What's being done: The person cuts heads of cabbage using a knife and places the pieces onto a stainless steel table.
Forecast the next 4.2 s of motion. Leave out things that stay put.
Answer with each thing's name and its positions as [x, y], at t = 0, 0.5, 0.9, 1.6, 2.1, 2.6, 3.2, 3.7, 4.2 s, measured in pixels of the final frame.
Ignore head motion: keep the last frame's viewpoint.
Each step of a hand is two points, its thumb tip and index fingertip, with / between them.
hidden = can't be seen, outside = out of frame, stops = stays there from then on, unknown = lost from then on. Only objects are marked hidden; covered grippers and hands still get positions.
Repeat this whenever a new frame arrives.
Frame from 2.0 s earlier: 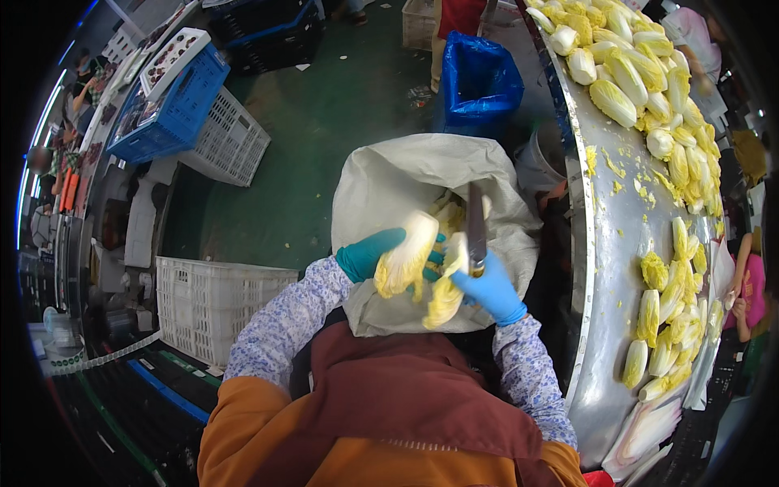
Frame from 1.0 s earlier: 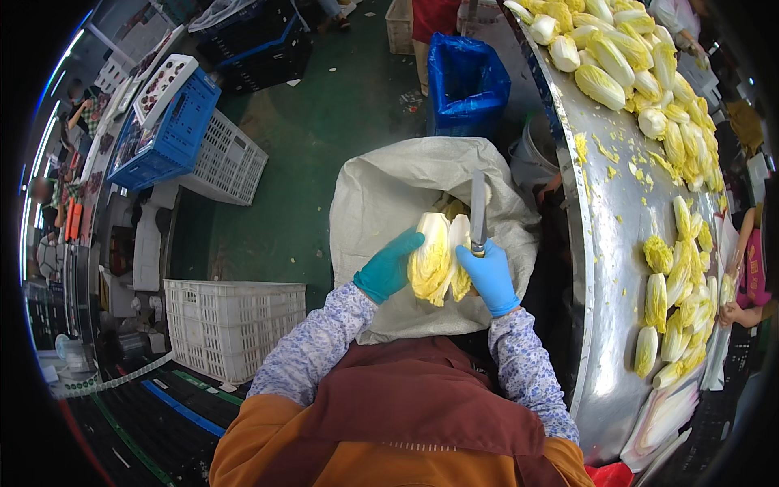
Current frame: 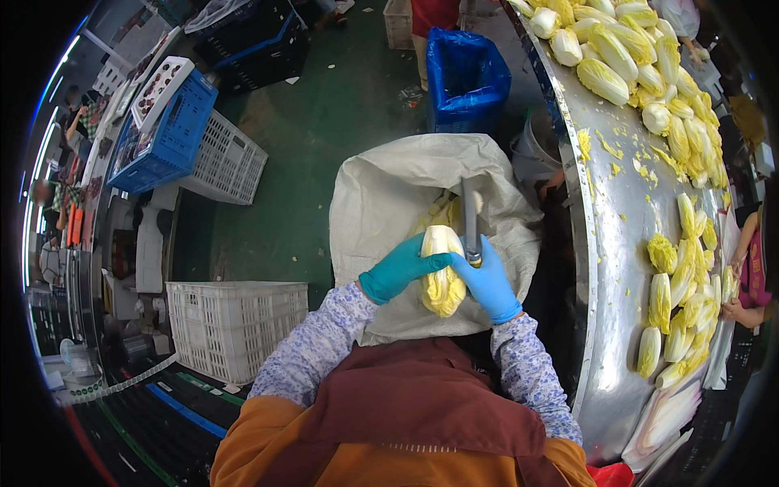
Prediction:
knife: [470, 223] [481, 211] [471, 226] [493, 225] [514, 265] [699, 293] [669, 109] [677, 151] [525, 219]
napa cabbage head: [442, 270] [418, 253] [444, 251] [428, 250] [464, 294] [681, 262] hidden hidden hidden
napa cabbage head: [656, 118] [656, 118] [656, 118] [656, 118] [656, 118] [656, 118] [655, 116] [655, 129] [478, 245]
left hand: [441, 255]/[449, 240] [403, 215]/[431, 218] [424, 221]/[445, 217] [433, 222]/[443, 219] [452, 233]/[461, 238] [447, 221]/[449, 213] [461, 263]/[460, 255] [469, 244]/[467, 212] [481, 280]/[476, 214]
right hand: [454, 255]/[457, 243] [460, 246]/[462, 243] [449, 262]/[456, 254] [461, 257]/[466, 244] [486, 303]/[481, 317] [687, 288]/[671, 291] [651, 110]/[665, 134] [667, 137]/[657, 147] [517, 246]/[501, 283]

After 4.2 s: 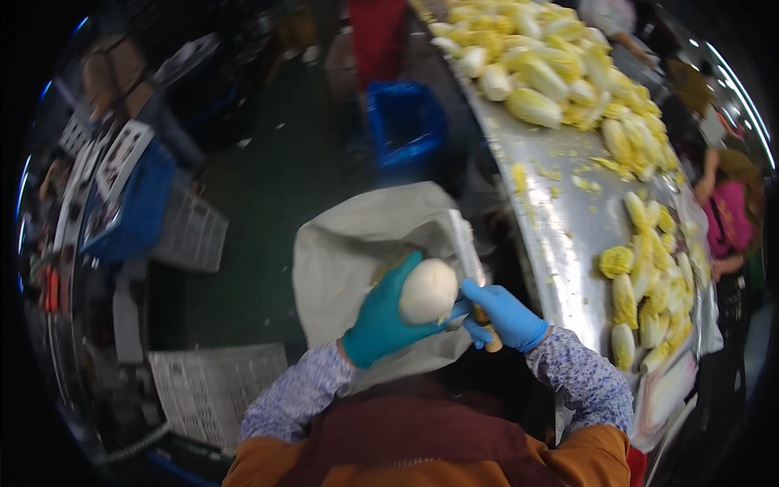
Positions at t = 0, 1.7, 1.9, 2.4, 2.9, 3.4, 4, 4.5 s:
knife: [467, 262] [388, 327] [385, 331] [390, 325] [397, 324] [395, 327] [391, 322] [419, 283]
napa cabbage head: [428, 292] [372, 338] [373, 341] [375, 349] [372, 339] [375, 342] [377, 339] [372, 334]
left hand: [438, 322]/[423, 266] [380, 349]/[377, 302] [383, 353]/[381, 305] [383, 367]/[387, 313] [379, 350]/[378, 304] [380, 353]/[381, 309] [383, 353]/[386, 307] [363, 321]/[388, 310]
right hand: [463, 287]/[457, 321] [419, 332]/[423, 320] [420, 335]/[423, 325] [420, 333]/[427, 325] [428, 331]/[434, 323] [422, 331]/[428, 323] [421, 333]/[429, 325] [414, 319]/[418, 305]

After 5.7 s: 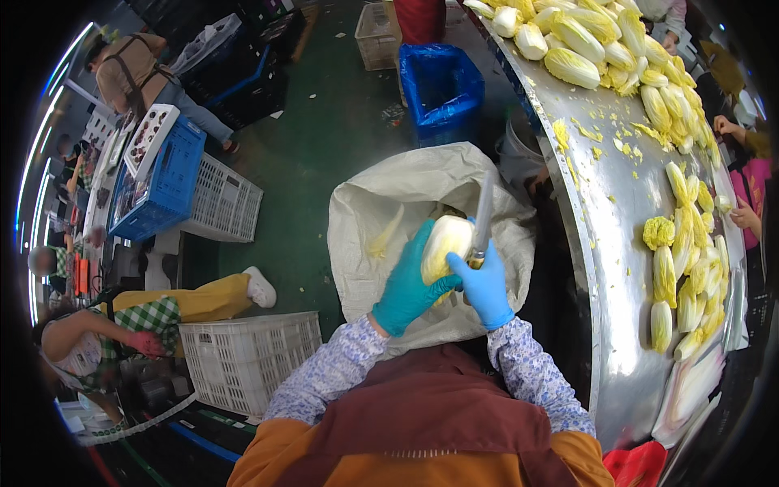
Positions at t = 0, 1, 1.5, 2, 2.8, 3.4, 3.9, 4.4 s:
knife: [482, 222] [463, 229] [448, 242] [454, 244] [466, 247] [434, 261] [459, 235] [436, 244]
napa cabbage head: [446, 252] [439, 265] [427, 273] [412, 271] [419, 292] [422, 285] [403, 284] [417, 280]
left hand: [452, 274]/[428, 222] [429, 258]/[433, 232] [430, 272]/[426, 241] [402, 256]/[423, 253] [425, 291]/[437, 272] [414, 265]/[429, 253] [376, 257]/[419, 261] [432, 285]/[414, 246]
right hand: [451, 258]/[466, 231] [449, 271]/[461, 232] [450, 271]/[454, 221] [439, 276]/[450, 244] [456, 278]/[455, 249] [432, 289]/[440, 268] [458, 263]/[469, 244] [430, 281]/[434, 265]

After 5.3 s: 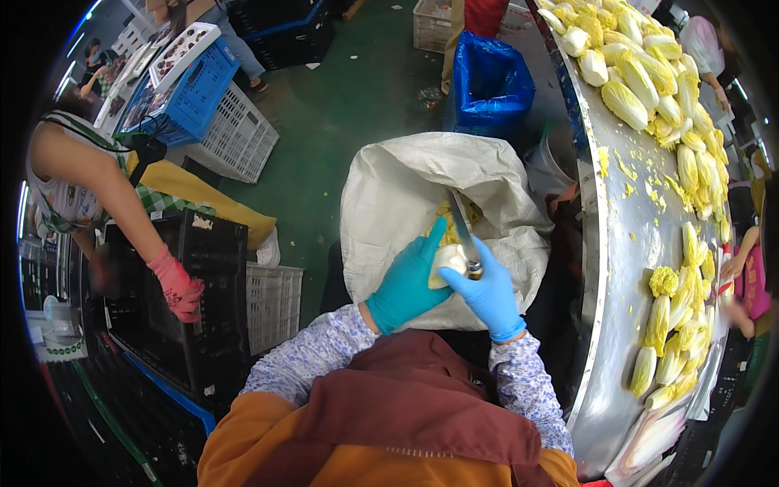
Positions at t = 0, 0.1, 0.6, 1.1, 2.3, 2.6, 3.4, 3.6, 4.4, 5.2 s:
knife: [464, 233] [462, 244] [485, 246] [489, 228] [713, 207] [711, 198] [706, 173] [717, 213] [708, 310] [466, 201]
napa cabbage head: [448, 263] [448, 263] [436, 261] [420, 259] hidden hidden hidden hidden hidden hidden
napa cabbage head: [624, 105] [624, 105] [624, 105] [624, 105] [624, 105] [620, 101] [637, 157] [641, 183] [652, 271] [441, 249]
left hand: [455, 284]/[440, 222] [457, 287]/[443, 226] [454, 285]/[446, 251] [411, 229]/[456, 231] [462, 261]/[479, 266] [439, 270]/[454, 275] [430, 260]/[443, 265] [457, 259]/[461, 246] [620, 271]/[660, 234] [432, 206]/[443, 201]
right hand: [449, 266]/[462, 243] [445, 266]/[457, 243] [482, 260]/[487, 252] [475, 263]/[474, 251] [690, 204]/[684, 197] [618, 113]/[629, 91] [675, 170]/[673, 182] [681, 205]/[679, 218] [674, 280]/[673, 279] [458, 246]/[482, 193]

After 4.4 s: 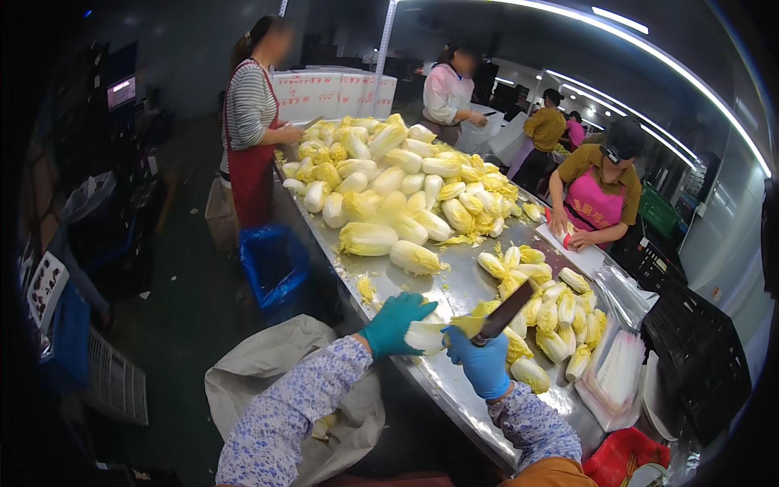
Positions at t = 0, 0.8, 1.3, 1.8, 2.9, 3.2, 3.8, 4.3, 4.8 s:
knife: [504, 313] [273, 387] [305, 394] [306, 418] [313, 392] [330, 388] [285, 430] [299, 440] [312, 403]
napa cabbage head: [435, 336] [289, 425] [312, 440] [305, 456] [290, 438] [274, 424] [269, 440] [276, 452] [274, 445]
left hand: [426, 349]/[435, 301] [261, 401]/[270, 392] [306, 425]/[300, 404] [291, 438]/[299, 424] [287, 434]/[295, 414] [269, 430]/[281, 405] [285, 456]/[275, 412] [288, 465]/[284, 424] [263, 443]/[292, 423]
right hand: [449, 330]/[450, 329] [285, 418]/[283, 376] [310, 426]/[304, 398] [325, 445]/[308, 409] [314, 424]/[314, 417] [324, 401]/[326, 382] [318, 433]/[307, 421] [320, 443]/[315, 432] [313, 431]/[314, 423]

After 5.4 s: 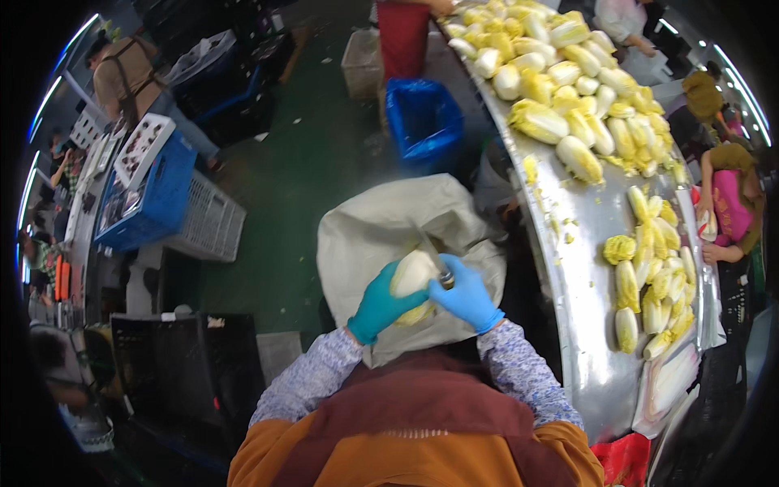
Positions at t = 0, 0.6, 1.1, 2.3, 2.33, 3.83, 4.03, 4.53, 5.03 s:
knife: [435, 257] [458, 222] [429, 239] [421, 236] [419, 238] [450, 235] [432, 247] [462, 230] [439, 243]
napa cabbage head: [414, 286] [383, 256] [415, 279] [407, 278] [407, 278] [407, 269] [414, 279] [392, 286] [394, 295]
left hand: [427, 295]/[412, 261] [371, 253]/[381, 235] [411, 262]/[412, 248] [404, 262]/[401, 236] [406, 266]/[399, 237] [383, 254]/[408, 250] [396, 260]/[415, 253] [381, 267]/[408, 257] [398, 284]/[413, 274]
right hand: [430, 283]/[438, 259] [445, 247]/[461, 226] [424, 261]/[424, 256] [416, 267]/[422, 245] [415, 268]/[420, 245] [430, 269]/[431, 253] [419, 280]/[427, 258] [444, 266]/[447, 260] [431, 281]/[429, 269]

